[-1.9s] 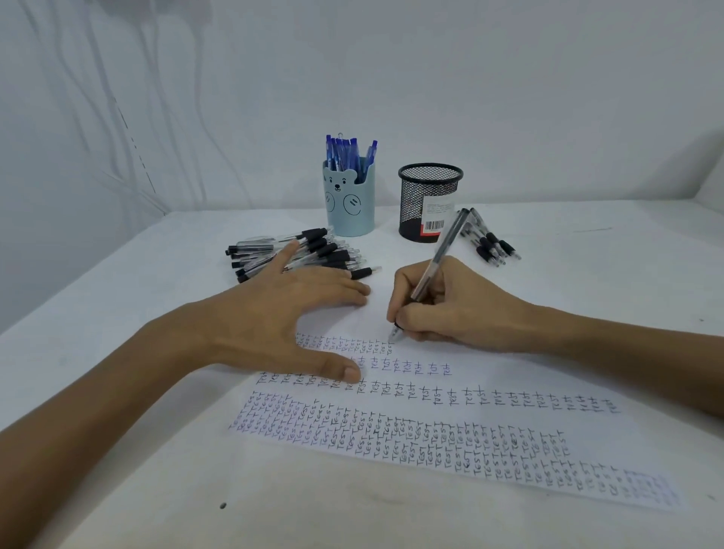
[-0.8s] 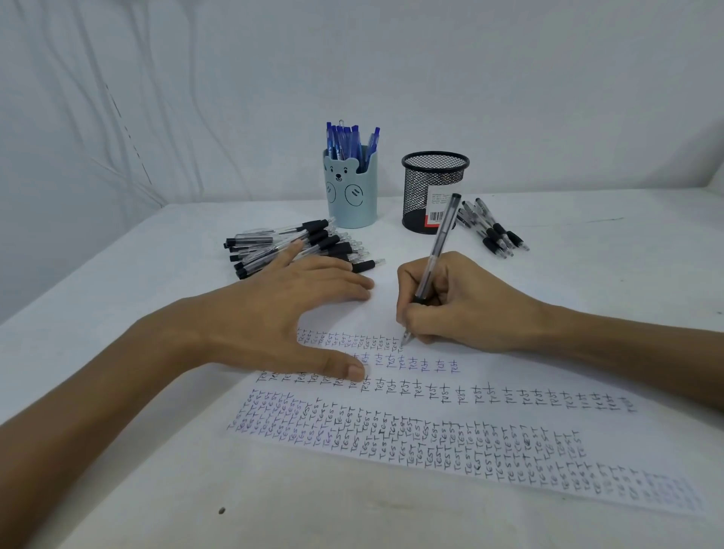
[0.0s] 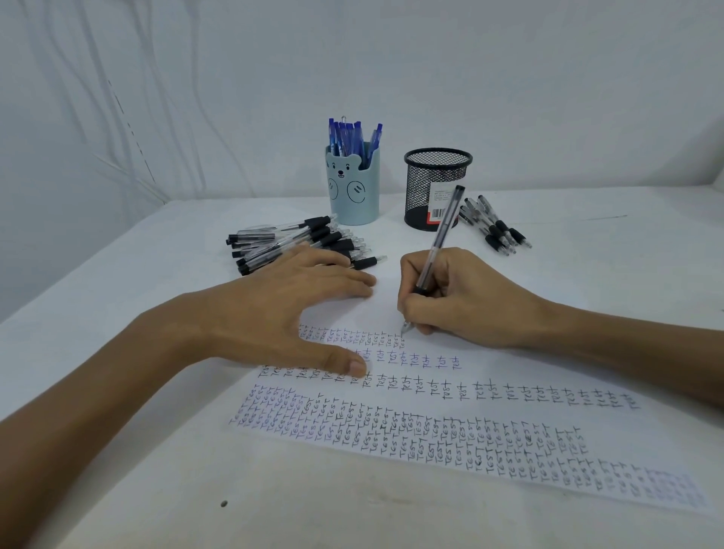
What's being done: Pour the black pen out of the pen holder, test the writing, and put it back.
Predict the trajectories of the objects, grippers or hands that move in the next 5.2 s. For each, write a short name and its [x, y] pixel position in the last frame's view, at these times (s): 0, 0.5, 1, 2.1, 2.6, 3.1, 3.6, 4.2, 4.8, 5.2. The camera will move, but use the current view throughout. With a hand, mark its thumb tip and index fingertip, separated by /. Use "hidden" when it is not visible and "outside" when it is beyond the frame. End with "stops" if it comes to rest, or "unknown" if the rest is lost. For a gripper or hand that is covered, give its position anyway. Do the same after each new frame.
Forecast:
clear pen with black grip: [434, 257] [443, 244] [437, 240] [474, 227] hidden hidden hidden [474, 231] stops
clear pen with black grip: hidden hidden hidden [325, 266] [342, 258] [385, 255] [438, 223] [435, 263] stops
left hand: [362, 364]/[381, 283] [343, 303]/[346, 272] [310, 281]/[308, 272] [322, 266]/[330, 263] [346, 254]/[346, 240] [311, 247]/[345, 248] [361, 372]/[379, 296] stops
right hand: [403, 308]/[411, 312] [404, 243]/[401, 267] [430, 199]/[410, 239] [472, 199]/[486, 203] [389, 264]/[369, 240] [347, 277]/[430, 259] [413, 204]/[396, 248] [409, 309]/[420, 316] stops

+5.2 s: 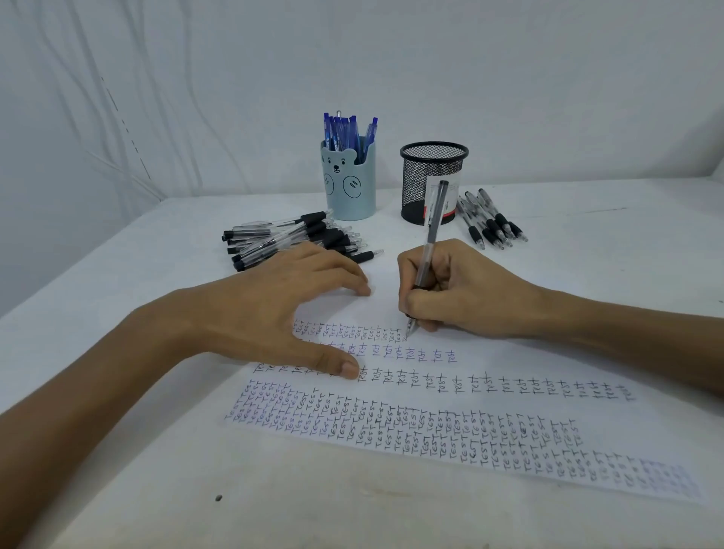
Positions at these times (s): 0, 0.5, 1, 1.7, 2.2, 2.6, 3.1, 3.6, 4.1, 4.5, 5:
clear pen with black grip: [428, 256] [428, 253] [428, 251] [425, 253] [470, 238] [490, 206] [486, 217] hidden hidden hidden hidden
clear pen with black grip: hidden hidden hidden hidden hidden [319, 268] [331, 254] [348, 245] [407, 268] [456, 211] [444, 254]
left hand: [355, 368]/[375, 292] [356, 368]/[374, 294] [355, 365]/[375, 290] [310, 280]/[319, 263] [306, 274]/[304, 267] [319, 271]/[313, 270] [327, 246]/[327, 253] [340, 238]/[327, 217] [340, 255]/[354, 270] [375, 366]/[385, 304] [375, 367]/[385, 303]
right hand: [402, 303]/[412, 308] [401, 303]/[411, 307] [404, 296]/[419, 302] [423, 205]/[418, 240] [429, 209]/[454, 241] [467, 194]/[496, 195] [468, 197]/[483, 197] [361, 260]/[354, 246] [376, 290]/[425, 272] [433, 191]/[416, 238] [410, 303]/[419, 309]

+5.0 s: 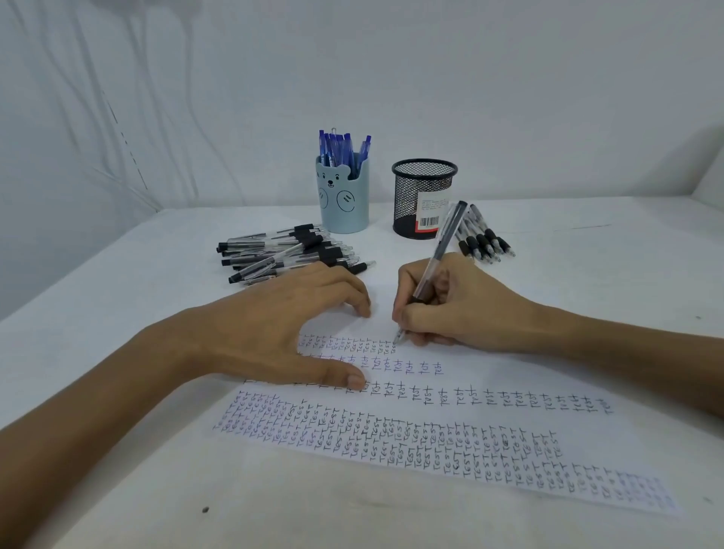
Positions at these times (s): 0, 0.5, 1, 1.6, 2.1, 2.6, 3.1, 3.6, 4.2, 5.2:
clear pen with black grip: [432, 269] [433, 277] [431, 272] [432, 270] [441, 254] [435, 244] [439, 254] [481, 221] hidden hidden
clear pen with black grip: [325, 281] [325, 281] [325, 281] [325, 281] [325, 281] [325, 281] [325, 283] [330, 286] [333, 274] [377, 254]
left hand: [364, 379]/[375, 316] [364, 380]/[375, 316] [364, 379]/[375, 316] [363, 382]/[374, 316] [363, 365]/[373, 316] [320, 293]/[325, 279] [301, 291]/[315, 284] [314, 297]/[323, 290] [313, 280]/[321, 278] [316, 229]/[334, 222]
right hand: [400, 317]/[408, 322] [400, 329]/[409, 331] [399, 326]/[409, 328] [402, 319]/[411, 324] [401, 297]/[419, 304] [426, 218]/[409, 256] [431, 219]/[430, 248] [463, 203]/[491, 222] [491, 194]/[495, 206] [342, 270]/[401, 268]

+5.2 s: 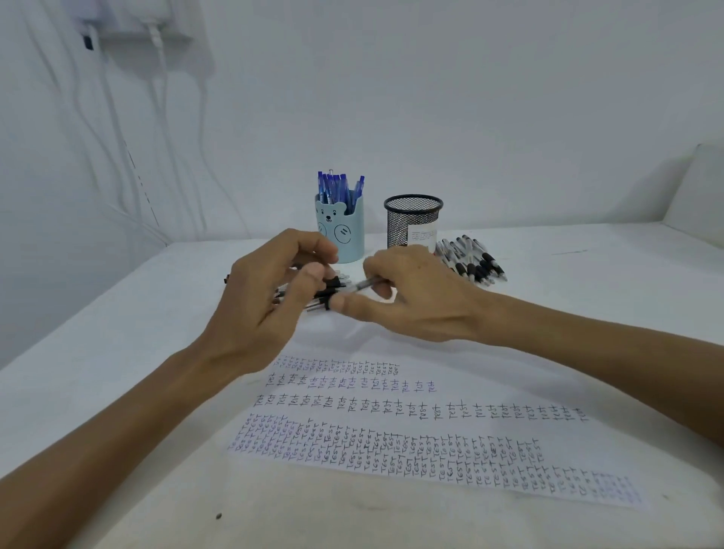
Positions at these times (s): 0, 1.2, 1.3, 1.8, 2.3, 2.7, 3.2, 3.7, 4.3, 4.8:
clear pen with black grip: [369, 283] [433, 284] [432, 291] [431, 300] [428, 301] [427, 298] [427, 295] [428, 294] [429, 283] [421, 283]
left hand: [316, 262]/[331, 256] [370, 382]/[372, 324] [370, 383]/[372, 324] [369, 381]/[371, 323] [367, 380]/[371, 323] [368, 381]/[370, 325] [367, 381]/[369, 324] [367, 380]/[371, 322] [321, 323]/[332, 304] [313, 310]/[317, 305]
right hand: [338, 298]/[392, 294] [398, 306]/[393, 319] [396, 324]/[397, 332] [401, 346]/[411, 353] [399, 351]/[407, 355] [398, 345]/[409, 352] [400, 343]/[409, 349] [396, 340]/[409, 345] [397, 274]/[405, 286] [413, 242]/[405, 287]

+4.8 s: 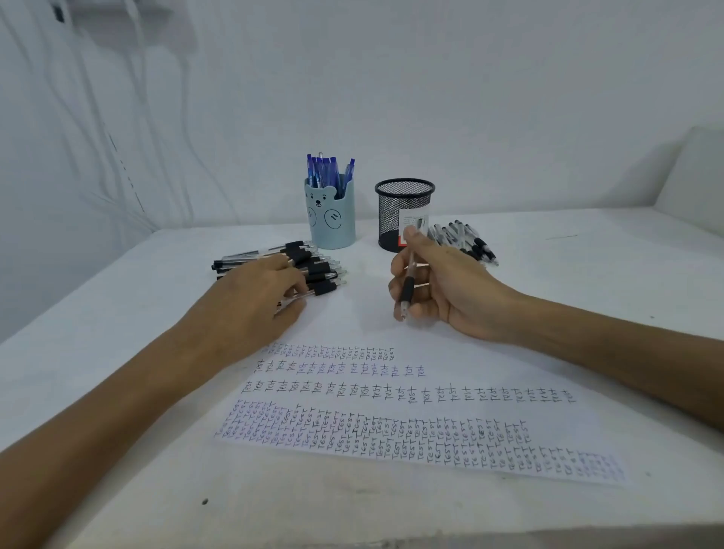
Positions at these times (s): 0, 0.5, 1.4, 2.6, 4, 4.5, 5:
clear pen with black grip: [412, 267] [446, 228] hidden hidden hidden hidden hidden
clear pen with black grip: [294, 298] [308, 297] [312, 280] [386, 284] [426, 287] stops
left hand: [302, 296]/[307, 290] [304, 291]/[315, 290] [307, 280]/[308, 276] [345, 322]/[343, 313] [363, 384]/[367, 323] stops
right hand: [404, 225]/[395, 272] [424, 234]/[437, 243] [432, 220]/[445, 223] [364, 281]/[393, 281] [397, 332]/[407, 337] [397, 329]/[409, 335] [397, 326]/[411, 332]

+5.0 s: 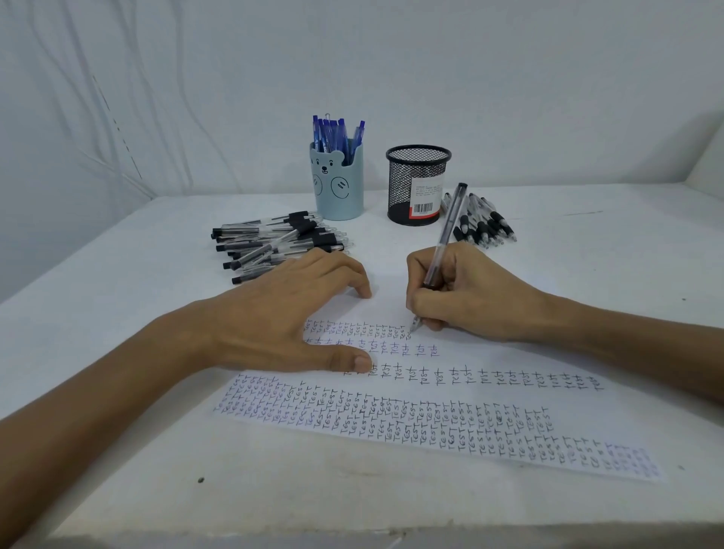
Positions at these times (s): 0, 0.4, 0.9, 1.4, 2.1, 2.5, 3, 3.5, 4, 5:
clear pen with black grip: [439, 256] [441, 253] [452, 236] [440, 237] [481, 202] [480, 215] hidden hidden hidden hidden
clear pen with black grip: hidden hidden hidden hidden hidden [291, 243] [325, 236] [371, 248] [448, 230] [446, 253]
left hand: [372, 360]/[375, 298] [372, 361]/[375, 298] [359, 305]/[364, 293] [307, 271]/[304, 255] [267, 254]/[278, 238] [261, 251]/[286, 237] [312, 246]/[307, 237] [318, 222]/[322, 236] [361, 324]/[368, 288] [373, 366]/[384, 293]
right hand: [408, 302]/[422, 308] [409, 298]/[422, 304] [412, 242]/[406, 255] [444, 197]/[424, 243] [473, 178]/[472, 209] [464, 197]/[483, 209] [409, 212]/[416, 186] [333, 272]/[393, 254] [415, 196]/[422, 232] [418, 298]/[427, 304]

